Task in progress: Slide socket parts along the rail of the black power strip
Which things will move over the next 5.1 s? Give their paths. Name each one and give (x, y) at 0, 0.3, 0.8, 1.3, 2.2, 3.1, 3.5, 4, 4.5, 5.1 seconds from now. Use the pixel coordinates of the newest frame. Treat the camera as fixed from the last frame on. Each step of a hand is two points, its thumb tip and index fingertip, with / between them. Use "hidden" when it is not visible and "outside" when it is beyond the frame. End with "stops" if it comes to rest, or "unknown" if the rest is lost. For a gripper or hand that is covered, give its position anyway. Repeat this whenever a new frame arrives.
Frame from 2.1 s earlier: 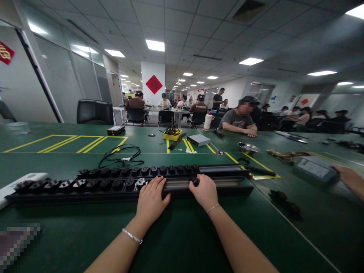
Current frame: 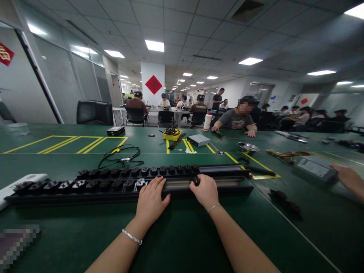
left hand: (166, 194)/(166, 180) (166, 194)/(166, 180) (167, 193)/(166, 180) (166, 193)/(166, 180) (167, 193)/(166, 180) (166, 193)/(166, 180) (167, 193)/(166, 180) (166, 193)/(165, 180) (167, 194)/(166, 180) (166, 194)/(165, 190)

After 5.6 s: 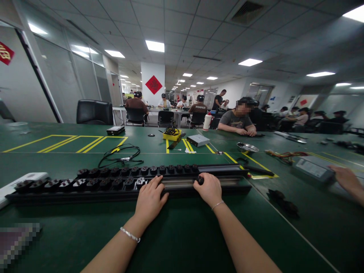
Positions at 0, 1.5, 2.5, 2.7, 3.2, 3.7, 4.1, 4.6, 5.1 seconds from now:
left hand: (165, 193)/(164, 191) (165, 193)/(166, 181) stops

